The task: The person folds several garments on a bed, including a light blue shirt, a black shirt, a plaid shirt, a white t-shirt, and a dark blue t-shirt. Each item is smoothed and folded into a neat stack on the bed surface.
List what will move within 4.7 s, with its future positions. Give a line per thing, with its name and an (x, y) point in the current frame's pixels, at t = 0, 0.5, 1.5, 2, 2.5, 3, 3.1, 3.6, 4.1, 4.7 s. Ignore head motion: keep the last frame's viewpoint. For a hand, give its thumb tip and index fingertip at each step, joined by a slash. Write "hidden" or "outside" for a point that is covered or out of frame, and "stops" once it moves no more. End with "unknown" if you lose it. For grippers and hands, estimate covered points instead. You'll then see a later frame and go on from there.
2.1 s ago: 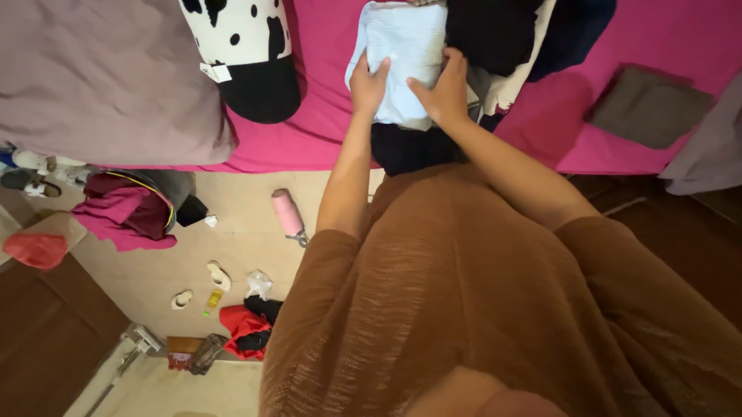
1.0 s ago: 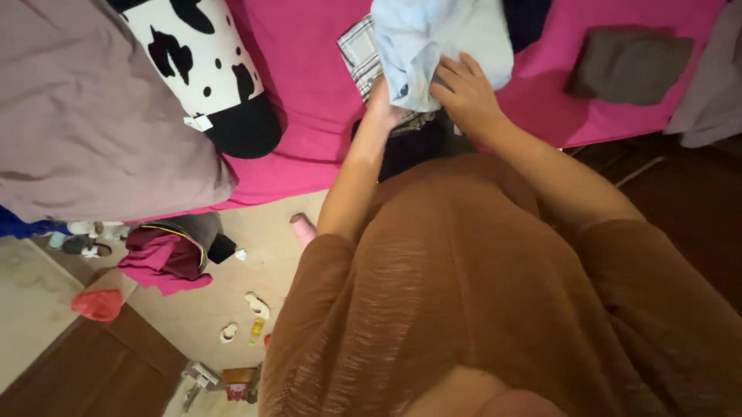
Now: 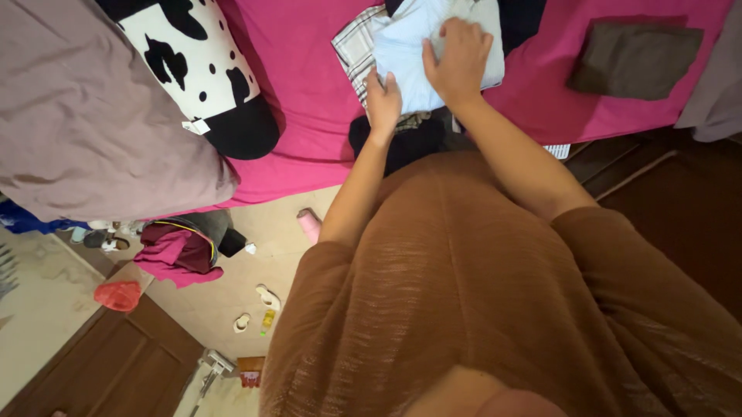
light blue shirt: (429, 52) (434, 59) (316, 133) (309, 141) stops
black shirt: (461, 18) (461, 18) (461, 18) (435, 17) (422, 40) (426, 67) (422, 65) (426, 52) (391, 45) (389, 41)
left hand: (390, 72)/(376, 65) (407, 75)/(400, 65) (306, 156)/(295, 168) (333, 133)/(310, 118) (362, 61)/(412, 53) (363, 80)/(388, 74) (404, 82)/(397, 83) (405, 89)/(405, 73) (347, 86)/(363, 80) (367, 83)/(353, 80)
right hand: (427, 41)/(443, 35) (470, 71)/(488, 59) (353, 85)/(348, 79) (410, 31)/(428, 2) (460, 103)/(448, 104) (469, 130)/(447, 121) (470, 132)/(445, 119) (472, 117)/(455, 99) (451, 60)/(457, 33) (431, 28)/(449, 13)

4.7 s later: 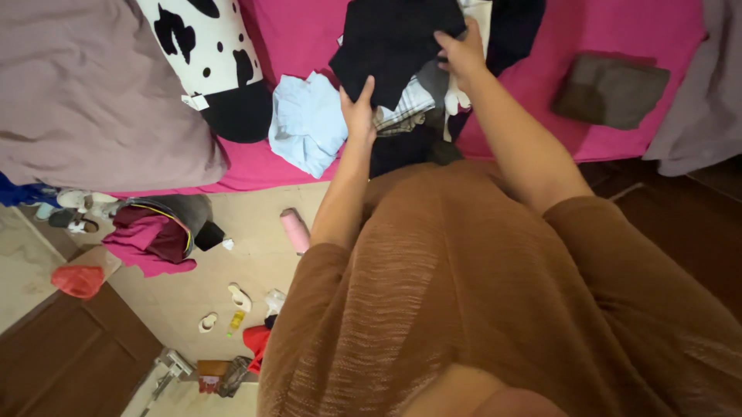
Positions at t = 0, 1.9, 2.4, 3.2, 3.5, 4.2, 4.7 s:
black shirt: (394, 44) (416, 6) (430, 52) (422, 73) (422, 71) (423, 64) (421, 69)
left hand: (371, 76)/(358, 73) (326, 12)/outside (379, 101)/(380, 101) (392, 142)/(383, 149) (387, 137)/(372, 126) (378, 121)/(380, 116) (372, 121)/(373, 117)
right hand: (437, 32)/(454, 21) outside (479, 78)/(492, 75) (471, 118)/(480, 124) (477, 112)/(490, 101) (495, 82)/(497, 77) (496, 84)/(494, 80)

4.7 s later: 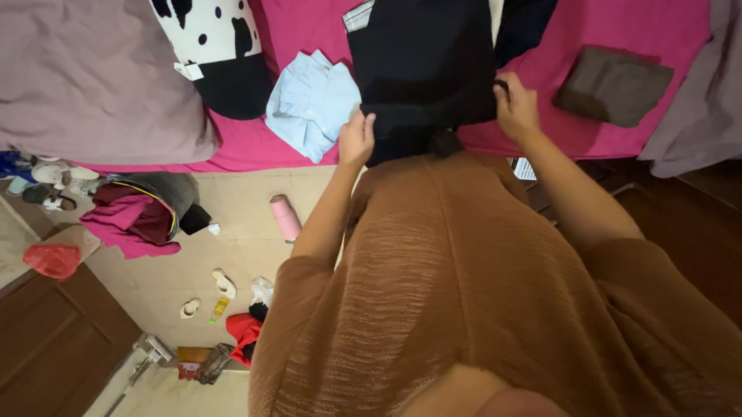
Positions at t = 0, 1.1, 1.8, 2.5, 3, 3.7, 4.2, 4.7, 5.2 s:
black shirt: (423, 64) (420, 73) (424, 82) (417, 57) (422, 56) (423, 55) (426, 42) (415, 84) (423, 74)
left hand: (371, 114)/(372, 110) (382, 134)/(373, 137) (387, 152)/(381, 145) (353, 52)/(350, 60) (405, 66)/(377, 35) (420, 103)/(404, 55) (396, 78)/(395, 47) (378, 101)/(402, 115) (394, 99)/(403, 99)
right hand: (498, 84)/(496, 80) (478, 89)/(496, 92) (497, 120)/(492, 109) (486, 7)/(488, 5) (477, 13)/(491, 13) (464, 7)/(487, 7) (462, 9)/outside (429, 10)/outside (433, 9)/(442, 2)

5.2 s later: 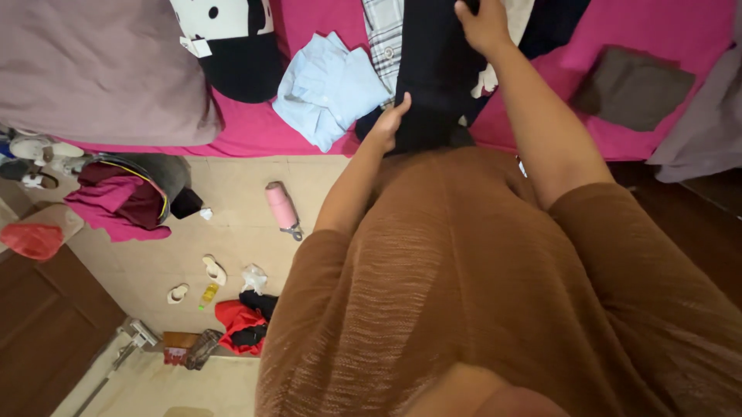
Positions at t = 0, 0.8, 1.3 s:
black shirt: (441, 67) (449, 56) (451, 44)
left hand: (410, 91)/(417, 92) (430, 101)/(422, 73) (428, 44)/(434, 34)
right hand: outside outside (474, 87)/(471, 68)

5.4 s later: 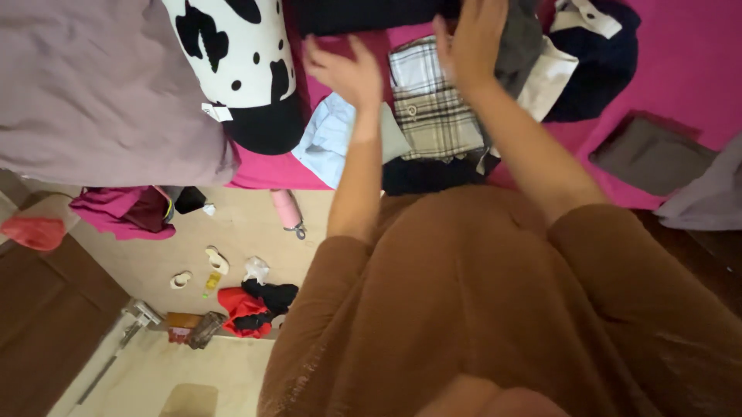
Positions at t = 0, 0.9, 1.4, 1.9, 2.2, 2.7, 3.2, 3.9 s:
plaid shirt: (431, 102) (443, 137) (460, 191) (478, 187) (467, 182) (443, 210) (460, 139) (479, 126)
left hand: (349, 38)/(310, 40) (441, 135)/(435, 107) (441, 193)/(448, 154) (461, 180)/(447, 136) (434, 191)/(414, 147) (394, 246)/(387, 162) (447, 151)/(437, 110) (455, 121)/(429, 96)

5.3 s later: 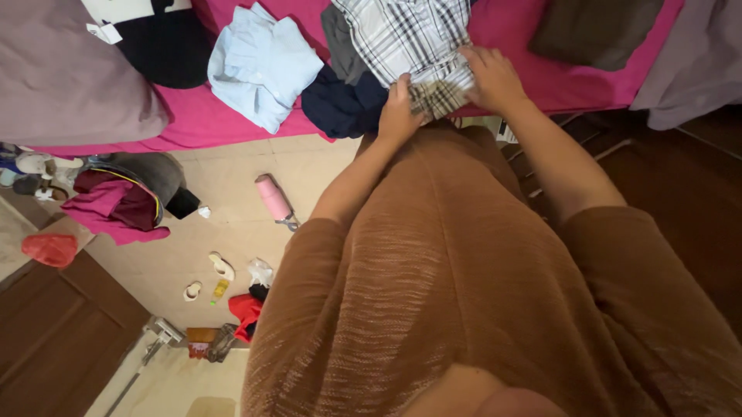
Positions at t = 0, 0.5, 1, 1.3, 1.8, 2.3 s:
plaid shirt: (415, 49) (414, 54) (412, 61) (410, 60) (399, 55) (390, 56)
left hand: (422, 115)/(411, 76) (417, 108)/(420, 91) (422, 114)/(434, 94) (399, 95)/(412, 76) (421, 99)/(434, 80) (412, 89)/(426, 65)
right hand: (467, 93)/(460, 47) (463, 78)/(459, 70) (467, 87)/(457, 79) (461, 69)/(455, 54) (433, 42)/(445, 34) (428, 45)/(434, 48)

